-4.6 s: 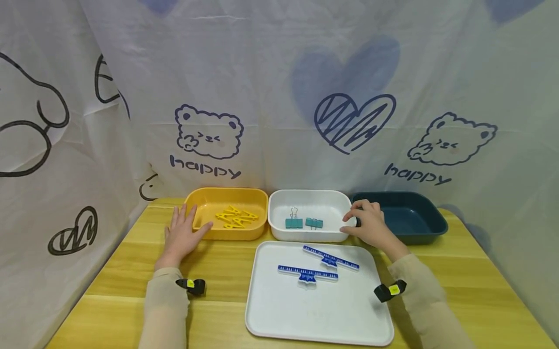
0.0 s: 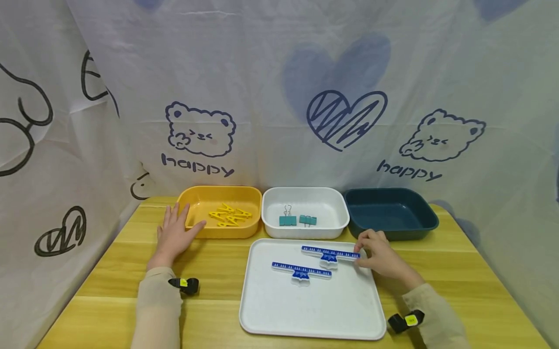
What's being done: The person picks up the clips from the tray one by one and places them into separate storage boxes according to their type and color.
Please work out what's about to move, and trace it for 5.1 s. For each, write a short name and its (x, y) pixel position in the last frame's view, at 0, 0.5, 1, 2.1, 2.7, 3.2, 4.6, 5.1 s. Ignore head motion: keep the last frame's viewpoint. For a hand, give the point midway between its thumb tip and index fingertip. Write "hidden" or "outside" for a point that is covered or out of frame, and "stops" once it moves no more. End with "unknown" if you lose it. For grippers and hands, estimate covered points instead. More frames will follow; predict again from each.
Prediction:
long blue ruler clip: (330, 254) (336, 254) (348, 245) (373, 226) (385, 216) (380, 215) (378, 222) (377, 222)
right hand: (349, 254) (356, 250) (369, 244) (393, 230) (403, 226) (398, 223) (392, 220) (392, 222)

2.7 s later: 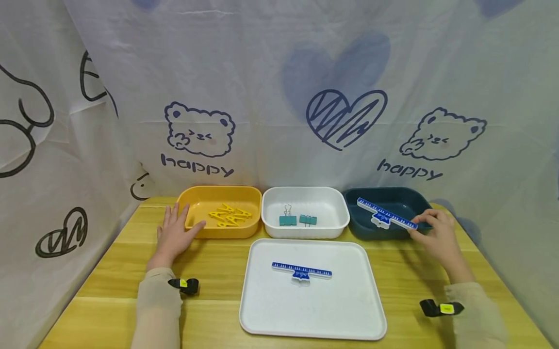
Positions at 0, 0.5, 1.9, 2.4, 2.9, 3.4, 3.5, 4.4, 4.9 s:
long blue ruler clip: (385, 215) (380, 215) (378, 222) stops
right hand: (404, 225) (398, 223) (392, 219) (393, 222) (392, 223) (393, 224) (393, 224) (391, 222) (391, 210)

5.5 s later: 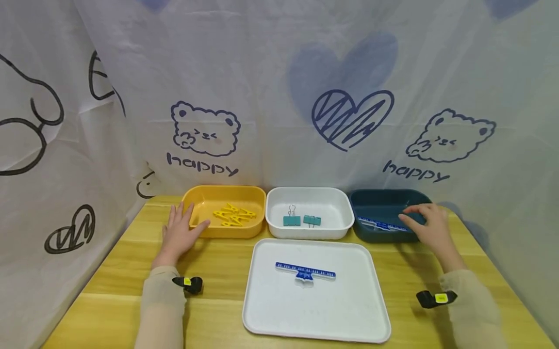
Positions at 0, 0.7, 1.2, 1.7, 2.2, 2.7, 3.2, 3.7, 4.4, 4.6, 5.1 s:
long blue ruler clip: (305, 271) (305, 271) (305, 271) (305, 271) (305, 271) (305, 271) (307, 271) (310, 270) (315, 265) (319, 263) (326, 260)
right hand: (395, 212) (374, 224) (355, 233) (333, 249) (324, 265) (324, 270) (326, 271) (331, 271) (336, 261) (339, 259) (346, 255)

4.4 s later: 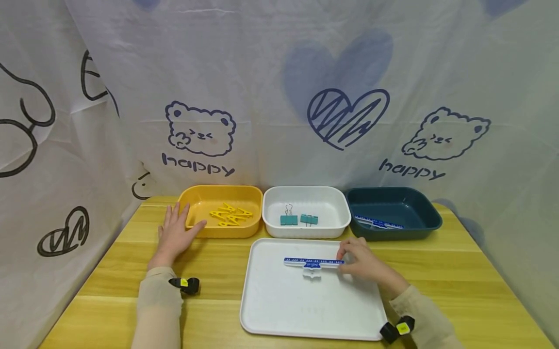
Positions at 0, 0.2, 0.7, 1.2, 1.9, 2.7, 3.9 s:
long blue ruler clip: (313, 264) (316, 262) (323, 259) (333, 248) (354, 232) (377, 218) (379, 209)
right hand: (333, 260) (336, 258) (342, 254) (353, 245) (374, 233) (395, 224) (396, 212)

